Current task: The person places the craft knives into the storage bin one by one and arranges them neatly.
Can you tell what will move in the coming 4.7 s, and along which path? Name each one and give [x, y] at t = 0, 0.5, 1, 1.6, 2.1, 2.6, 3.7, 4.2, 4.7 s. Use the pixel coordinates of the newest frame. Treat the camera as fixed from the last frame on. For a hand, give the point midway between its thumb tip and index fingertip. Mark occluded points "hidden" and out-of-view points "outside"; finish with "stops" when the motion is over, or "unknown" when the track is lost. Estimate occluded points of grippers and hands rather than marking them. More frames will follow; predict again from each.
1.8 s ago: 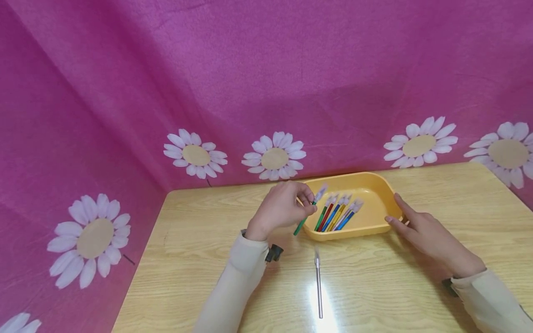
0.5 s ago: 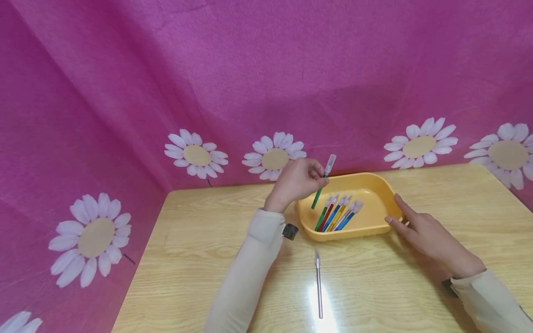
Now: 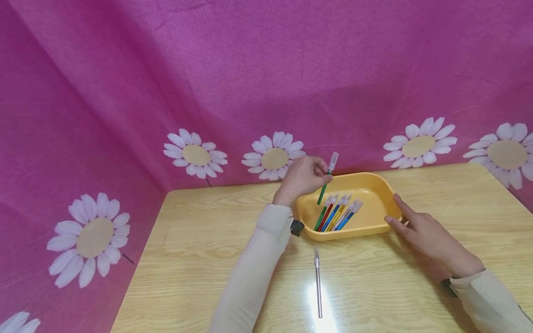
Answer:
green craft knife: [327, 179] [330, 177] [337, 180] [338, 185] [338, 194] [331, 205] [331, 212] stops
left hand: [330, 177] [332, 176] [340, 177] [342, 180] [341, 193] [333, 200] [344, 200] [347, 196] [352, 195]

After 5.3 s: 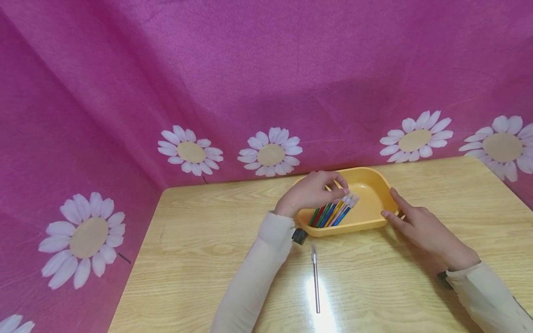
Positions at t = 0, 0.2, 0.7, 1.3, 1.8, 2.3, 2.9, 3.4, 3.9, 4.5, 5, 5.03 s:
silver craft knife: [316, 278] [316, 278] [316, 278] [316, 278] [316, 278] [316, 278] [316, 278] [316, 278] [316, 279] [306, 276] [303, 272] [302, 271]
left hand: [346, 191] [343, 195] [334, 204] [327, 213] [320, 230] [313, 228] [309, 225] [314, 247] [313, 268] [308, 266] [304, 265] [304, 264]

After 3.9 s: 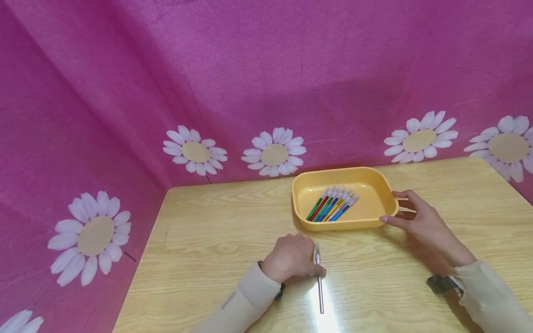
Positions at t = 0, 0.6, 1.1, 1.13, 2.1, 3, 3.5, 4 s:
silver craft knife: [320, 278] [310, 275] [307, 271] [306, 270] [309, 263] [312, 243] [310, 228] [312, 207]
left hand: [317, 268] [312, 266] [308, 264] [307, 264] [310, 260] [315, 238] [314, 225] [316, 203]

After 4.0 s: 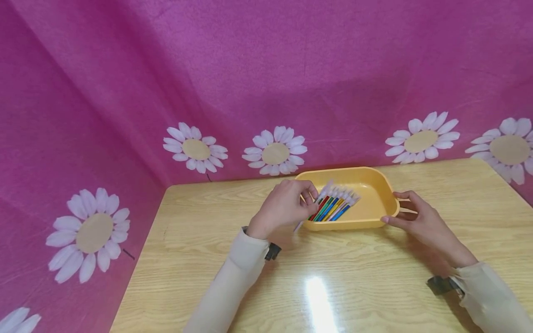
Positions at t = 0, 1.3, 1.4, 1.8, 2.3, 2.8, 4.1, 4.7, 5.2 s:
silver craft knife: [313, 206] [328, 175] [329, 173] [332, 174] [331, 172] [338, 171] [353, 202] [350, 203] [351, 209]
left hand: [317, 203] [329, 175] [330, 174] [333, 173] [333, 171] [339, 171] [354, 202] [350, 202] [347, 198]

